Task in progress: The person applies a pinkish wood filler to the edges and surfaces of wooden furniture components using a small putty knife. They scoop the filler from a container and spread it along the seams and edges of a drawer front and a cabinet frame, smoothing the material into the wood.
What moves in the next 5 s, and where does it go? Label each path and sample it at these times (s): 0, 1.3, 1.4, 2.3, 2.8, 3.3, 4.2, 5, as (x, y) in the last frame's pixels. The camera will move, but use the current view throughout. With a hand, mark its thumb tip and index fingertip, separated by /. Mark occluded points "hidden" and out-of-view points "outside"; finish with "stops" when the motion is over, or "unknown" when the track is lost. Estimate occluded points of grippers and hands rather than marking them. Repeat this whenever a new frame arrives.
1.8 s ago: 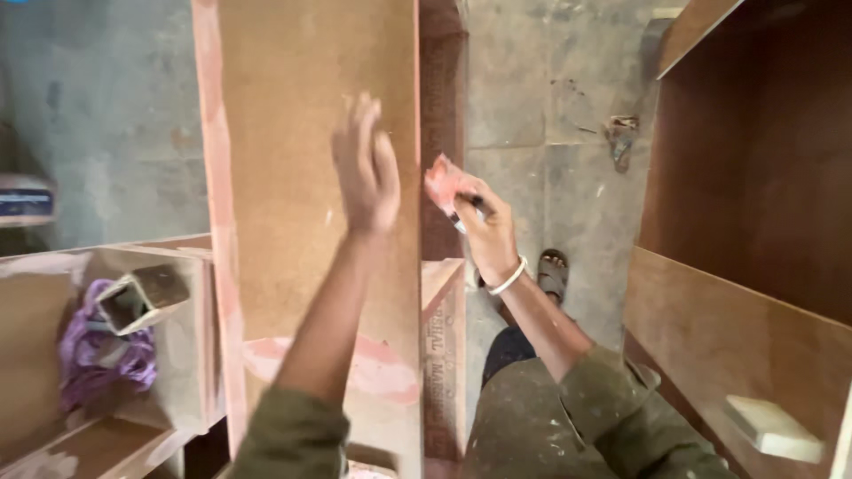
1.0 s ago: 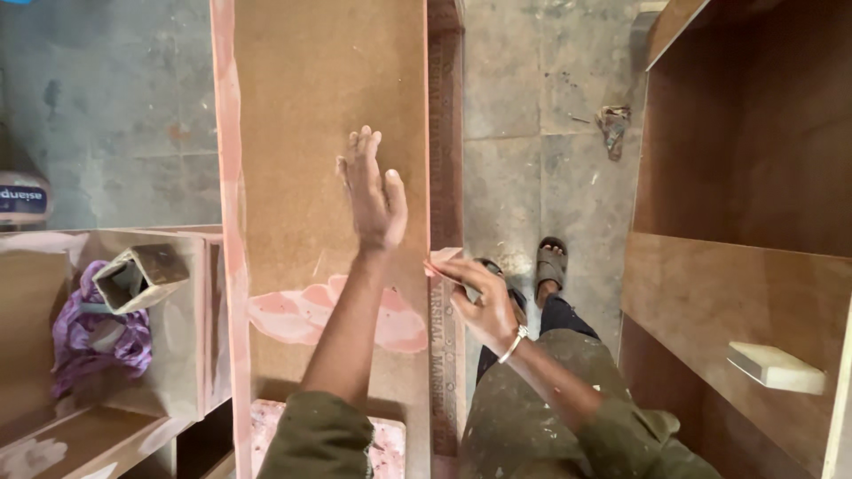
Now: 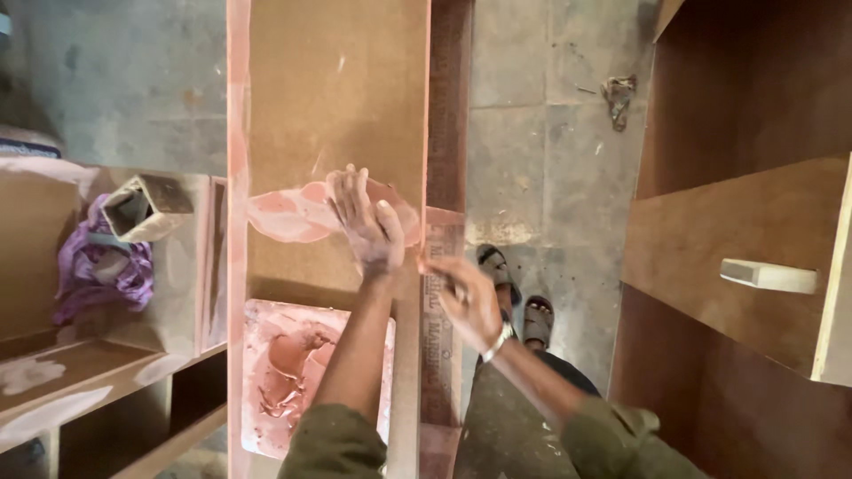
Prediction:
flat metal putty knife: (441, 274) (445, 181) (449, 124) (433, 316) (437, 336) (430, 390) (450, 443) outside
left hand: (385, 196)/(362, 164) (383, 203)/(361, 168) (383, 202)/(362, 168) (382, 198)/(364, 167) (387, 275)/(385, 241) (398, 477)/(378, 439) outside/(373, 472) outside
right hand: (447, 280)/(428, 260) (451, 191)/(435, 176) (452, 137)/(443, 132) (431, 317)/(421, 308) (444, 347)/(425, 327) (433, 386)/(426, 369) (454, 455)/(441, 439) outside

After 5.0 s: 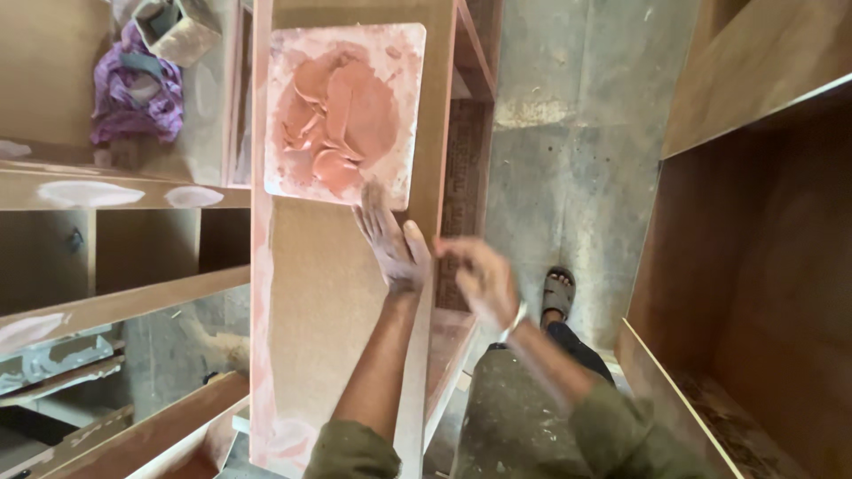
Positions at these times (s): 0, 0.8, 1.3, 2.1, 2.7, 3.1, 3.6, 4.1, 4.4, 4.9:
flat metal putty knife: (451, 253) (462, 178) (452, 363) (441, 409) (461, 360) (445, 368) (447, 410) (441, 426) outside outside
left hand: (412, 224)/(379, 186) (407, 307)/(392, 268) (400, 307)/(390, 270) (401, 336)/(392, 304) (403, 333)/(393, 300) (406, 336)/(399, 303) (402, 372)/(395, 344) (404, 370)/(397, 342) (402, 373)/(396, 344) (414, 372)/(417, 348)
right hand: (468, 276)/(444, 249) (469, 192)/(457, 165) (460, 377)/(440, 359) (448, 423)/(431, 404) (459, 373)/(454, 347) (457, 376)/(437, 354) (443, 421)/(441, 402) (446, 436)/(431, 416) outside outside

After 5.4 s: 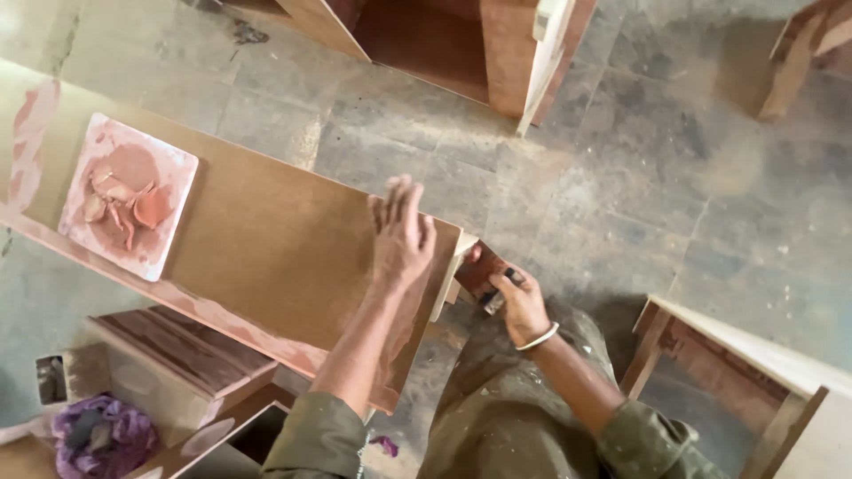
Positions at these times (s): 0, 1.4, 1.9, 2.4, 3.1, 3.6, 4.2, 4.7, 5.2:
flat metal putty knife: (485, 274) hidden hidden hidden (484, 296) (487, 271) (523, 333) (525, 332) (129, 225)
left hand: (427, 214)/(414, 183) (505, 279)/(496, 239) outside outside (424, 264)/(421, 235) unknown
right hand: (494, 274)/(487, 262) (443, 421)/(446, 418) unknown

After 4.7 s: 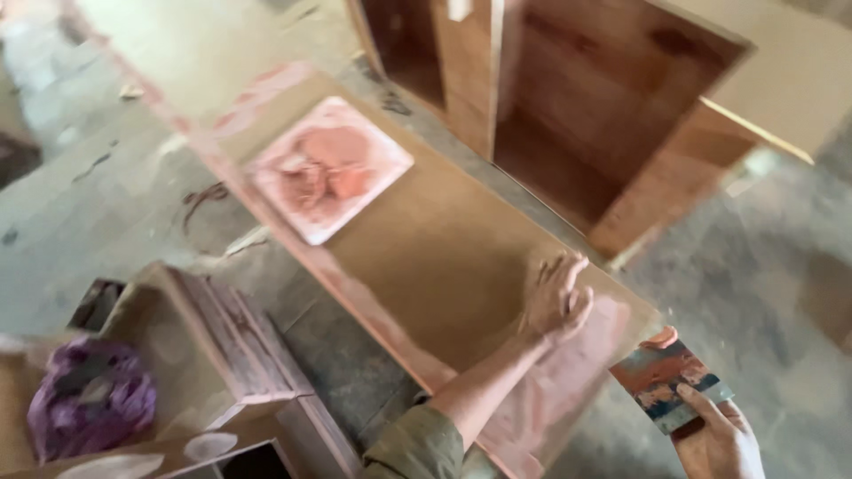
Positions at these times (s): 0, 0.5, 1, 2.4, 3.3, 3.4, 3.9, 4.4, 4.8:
flat metal putty knife: (670, 381) (367, 174) (366, 173) (573, 289) (603, 383) (612, 368) (607, 383) (642, 395) (600, 388)
left hand: (577, 288)/(574, 256) (358, 234)/(331, 212) (364, 238)/(337, 215) (425, 251)/(416, 223) (590, 323)/(596, 290) (590, 323)/(595, 290) (587, 322)/(593, 289) (583, 321)/(589, 289) (570, 310)/(572, 284)
right hand: (689, 393)/(681, 370) (381, 176)/(365, 168) (374, 178)/(362, 175) (581, 292)/(578, 285) (600, 392)/(600, 392) (611, 378)/(605, 371) (608, 384)/(607, 376) (649, 407)/(644, 391) (609, 422)/(597, 384)

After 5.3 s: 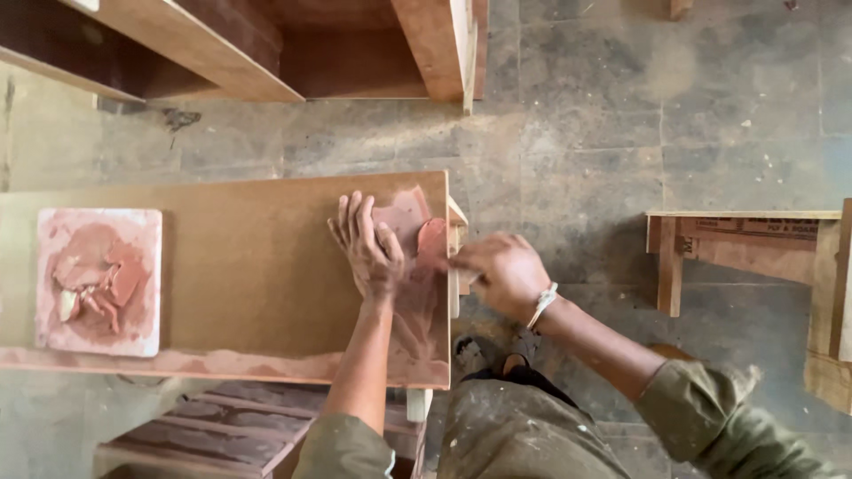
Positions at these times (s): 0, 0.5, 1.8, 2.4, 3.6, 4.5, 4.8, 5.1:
flat metal putty knife: (441, 263) (452, 281) (480, 217) (481, 202) (459, 236) (463, 290) (468, 267) (469, 332)
left hand: (382, 222)/(368, 195) (389, 220)/(374, 195) (395, 223)/(386, 193) stops
right hand: (479, 276)/(456, 265) (455, 287)/(447, 279) (478, 215)/(476, 226) (478, 188)/(471, 196) (470, 247)/(455, 225) (462, 307)/(460, 282) (471, 283)/(463, 264) (476, 349)/(458, 325)

